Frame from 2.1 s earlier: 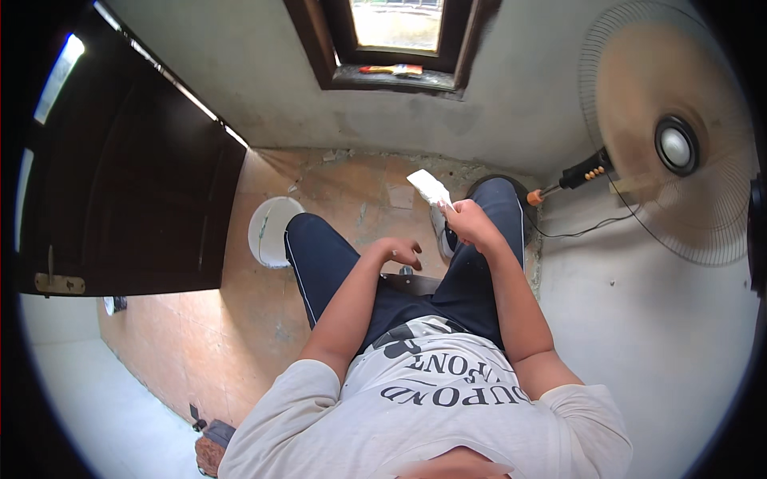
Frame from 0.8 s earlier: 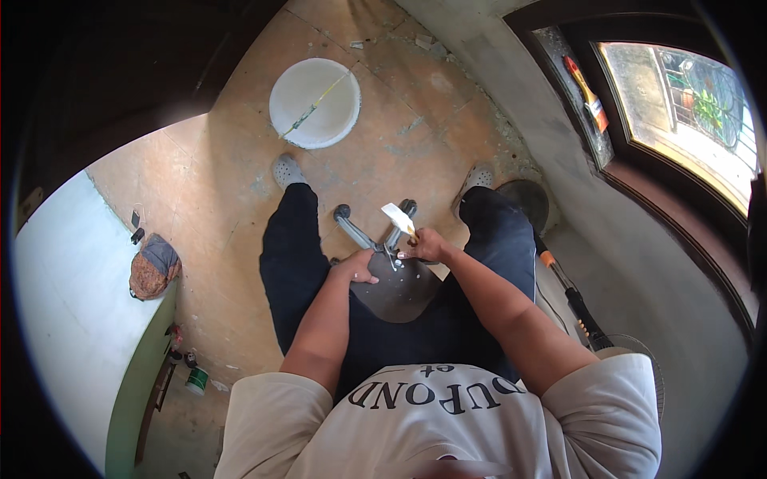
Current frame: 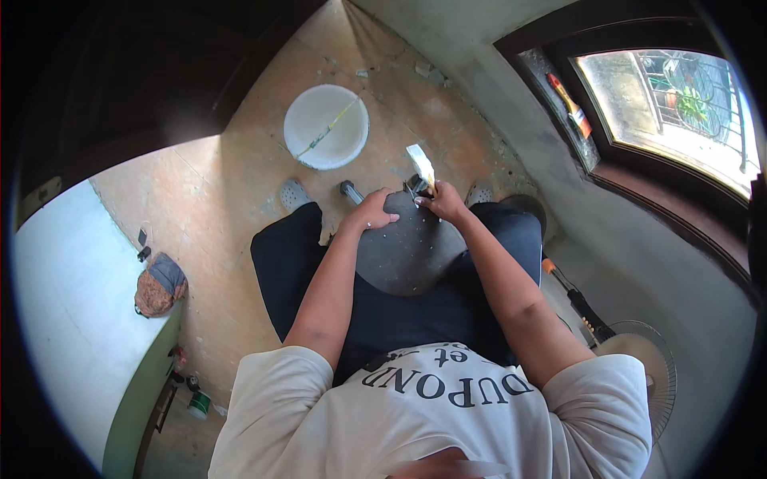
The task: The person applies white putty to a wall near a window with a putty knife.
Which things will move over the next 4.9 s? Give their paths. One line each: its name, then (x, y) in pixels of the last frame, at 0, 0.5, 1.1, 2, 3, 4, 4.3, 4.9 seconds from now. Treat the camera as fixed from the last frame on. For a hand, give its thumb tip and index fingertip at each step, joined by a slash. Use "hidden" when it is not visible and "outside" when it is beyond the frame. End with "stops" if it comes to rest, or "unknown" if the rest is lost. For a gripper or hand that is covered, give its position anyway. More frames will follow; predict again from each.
white-coated paintbrush with yellow and red handle: (428, 178) (416, 123) (424, 121) (401, 129) (418, 132) (442, 129) (441, 129) (452, 130)
white plastic bucket: (326, 127) (326, 127) (326, 127) (326, 127) (326, 127) (328, 127) (353, 125) (413, 120)
gray wheeled swivel chair: (407, 245) (396, 211) (405, 210) stops
left hand: (397, 218)/(391, 195) (388, 201)/(389, 183) (395, 133)/(403, 137) (404, 140)/(410, 148) (421, 139)/(431, 144) (334, 117)/(330, 117) (351, 104)/(349, 103) (404, 121)/(419, 112)
right hand: (416, 201)/(429, 195) (411, 129)/(418, 143) (428, 128)/(420, 139) (469, 318)/(458, 322) (448, 162)/(459, 163) (433, 135)/(428, 141) (432, 134)/(427, 140) (441, 136)/(435, 141)

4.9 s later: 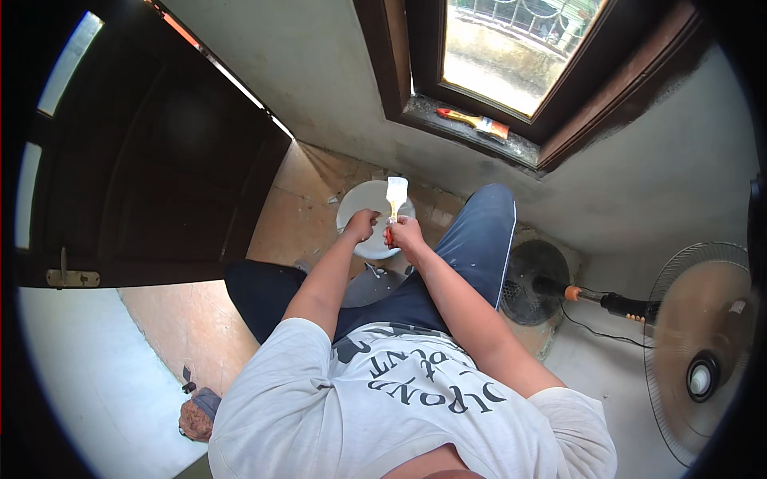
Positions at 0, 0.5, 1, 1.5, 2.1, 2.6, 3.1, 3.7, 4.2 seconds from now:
white-coated paintbrush with yellow and red handle: (394, 208) (393, 211) (389, 216) (408, 236) (403, 218) (272, 192) (326, 200) (339, 205) (310, 203)
dark brown wooden door: (150, 162) (150, 162) (150, 162) (150, 162) (150, 162) (143, 183) (147, 174) (152, 160) (164, 150)
left hand: (367, 223)/(378, 211) (355, 240)/(362, 224) (368, 261)/(373, 257) (367, 272)/(374, 266) (254, 184)/(233, 170) (172, 189)/(152, 192) (174, 179)/(150, 186) (167, 172)/(143, 178) (180, 163)/(178, 149)
right hand: (387, 218)/(385, 225) (388, 219)/(386, 226) (387, 229)/(387, 235) (406, 252)/(403, 257) (403, 238)/(400, 239) (279, 208)/(278, 215) (329, 219)/(327, 222) (342, 222)/(338, 227) (313, 221)/(311, 225)

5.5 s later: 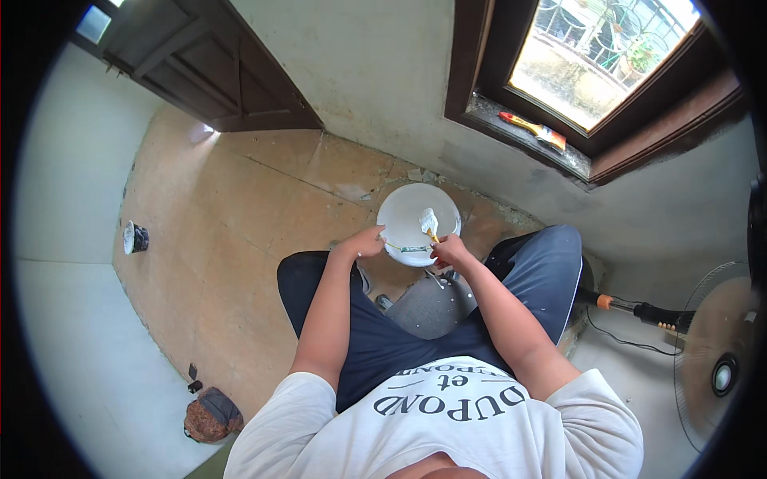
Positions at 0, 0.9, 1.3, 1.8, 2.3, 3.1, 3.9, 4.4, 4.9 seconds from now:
white-coated paintbrush with yellow and red handle: (433, 234) (425, 222) (422, 230) (416, 233) (418, 219) (446, 214) (439, 213) (405, 192) (404, 193)
left hand: (381, 244)/(382, 231) (380, 225)/(376, 218) (380, 227)/(376, 223) (378, 231)/(374, 228) (379, 231)/(375, 227) (377, 228)/(376, 225) (392, 226)/(389, 228) (409, 195)/(421, 210) (406, 201)/(413, 205)
right hand: (428, 243)/(429, 250) (427, 225)/(431, 226) (426, 228)/(430, 229) (423, 230)/(426, 229) (435, 223)/(429, 219) (456, 220)/(452, 215) (451, 215)/(449, 218) (411, 208)/(413, 208) (458, 181)/(460, 186)

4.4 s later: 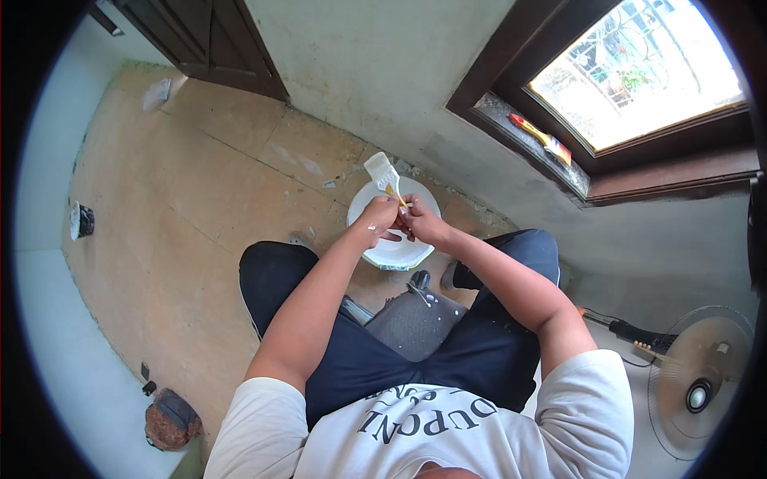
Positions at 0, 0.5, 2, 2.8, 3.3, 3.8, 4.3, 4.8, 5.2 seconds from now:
white-coated paintbrush with yellow and red handle: (391, 189) (389, 190) (426, 154) (417, 138) (415, 170) (434, 147) (417, 159) (412, 155) (400, 125)
left hand: (397, 194)/(408, 211) (390, 199)/(397, 204) (419, 162)/(423, 169) (409, 145)/(414, 153) (412, 175)/(411, 183) (426, 153)/(429, 165) (412, 163)/(411, 173) (410, 158)/(410, 169) (401, 135)/(403, 146)
right hand: (396, 208)/(397, 207) (454, 183)/(453, 188) (475, 160)/(486, 173) (474, 161)/(484, 174) (470, 160)/(483, 173) (482, 158)/(496, 174) (480, 158)/(491, 172) stops

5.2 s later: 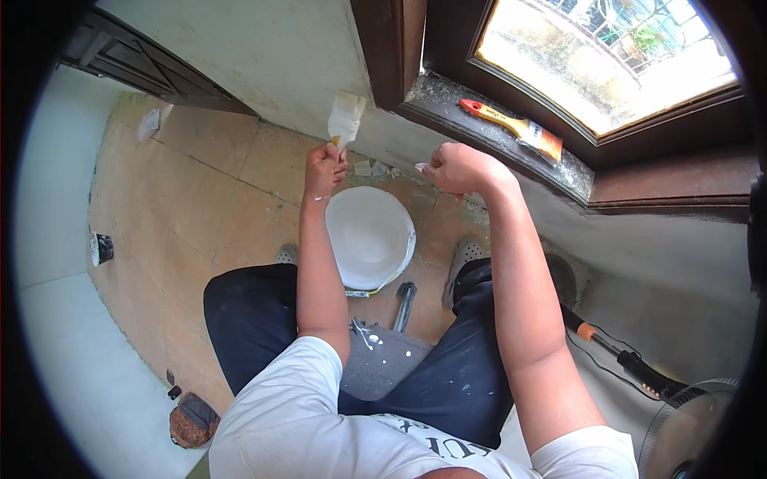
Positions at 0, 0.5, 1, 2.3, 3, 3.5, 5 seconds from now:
white-coated paintbrush with yellow and red handle: (338, 137) (384, 169) (387, 164) (345, 169) (325, 230) (323, 210) (352, 204)
white plastic bucket: (364, 239) (364, 239) (364, 239) (364, 239) (378, 231) (345, 228) (311, 226)
left hand: (341, 148)/(345, 160) (381, 173)/(379, 183) (387, 166)/(387, 178) (345, 183)/(348, 186) (323, 249)/(327, 255) (319, 229)/(323, 232) (304, 219)/(305, 222)
right hand: (423, 169)/(442, 182) (414, 169)/(434, 182) (420, 167)/(444, 182) (416, 204)/(429, 219) (422, 234)/(424, 244) (396, 243)/(376, 260) (354, 202)/(344, 208)

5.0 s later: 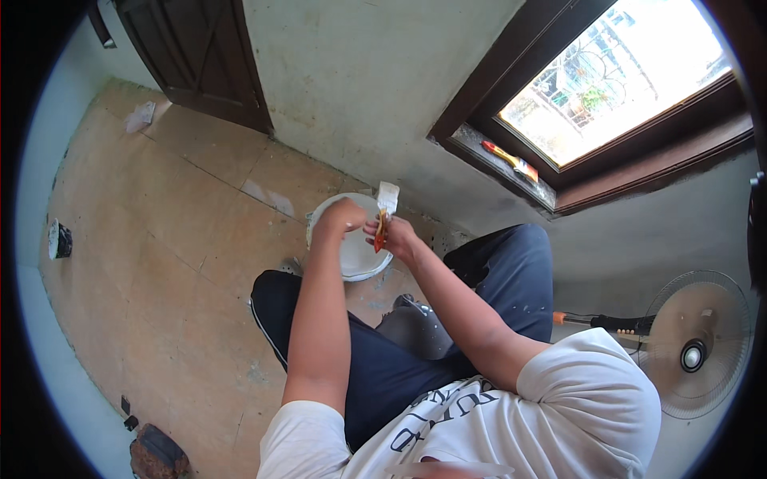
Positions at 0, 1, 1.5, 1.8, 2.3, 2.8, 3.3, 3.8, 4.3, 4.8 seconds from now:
white-coated paintbrush with yellow and red handle: (383, 213) (404, 210) (408, 197) (402, 222) (382, 208) (419, 184) (407, 200) (407, 199) (415, 192) (418, 197)
left hand: (363, 213)/(356, 219) (394, 219)/(395, 214) (376, 218)/(377, 213) (373, 212)/(374, 205) (367, 210)/(368, 203) (363, 217)/(364, 211) (370, 222)/(369, 216) stops
right hand: (386, 212)/(376, 217) (404, 208)/(398, 218) (410, 198)/(400, 207) (402, 219)/(397, 230) (382, 207)/(377, 218) (416, 188)/(410, 190) (409, 198)/(403, 206) (407, 199)/(397, 207) (414, 192)/(406, 197) (406, 199)/(400, 206)

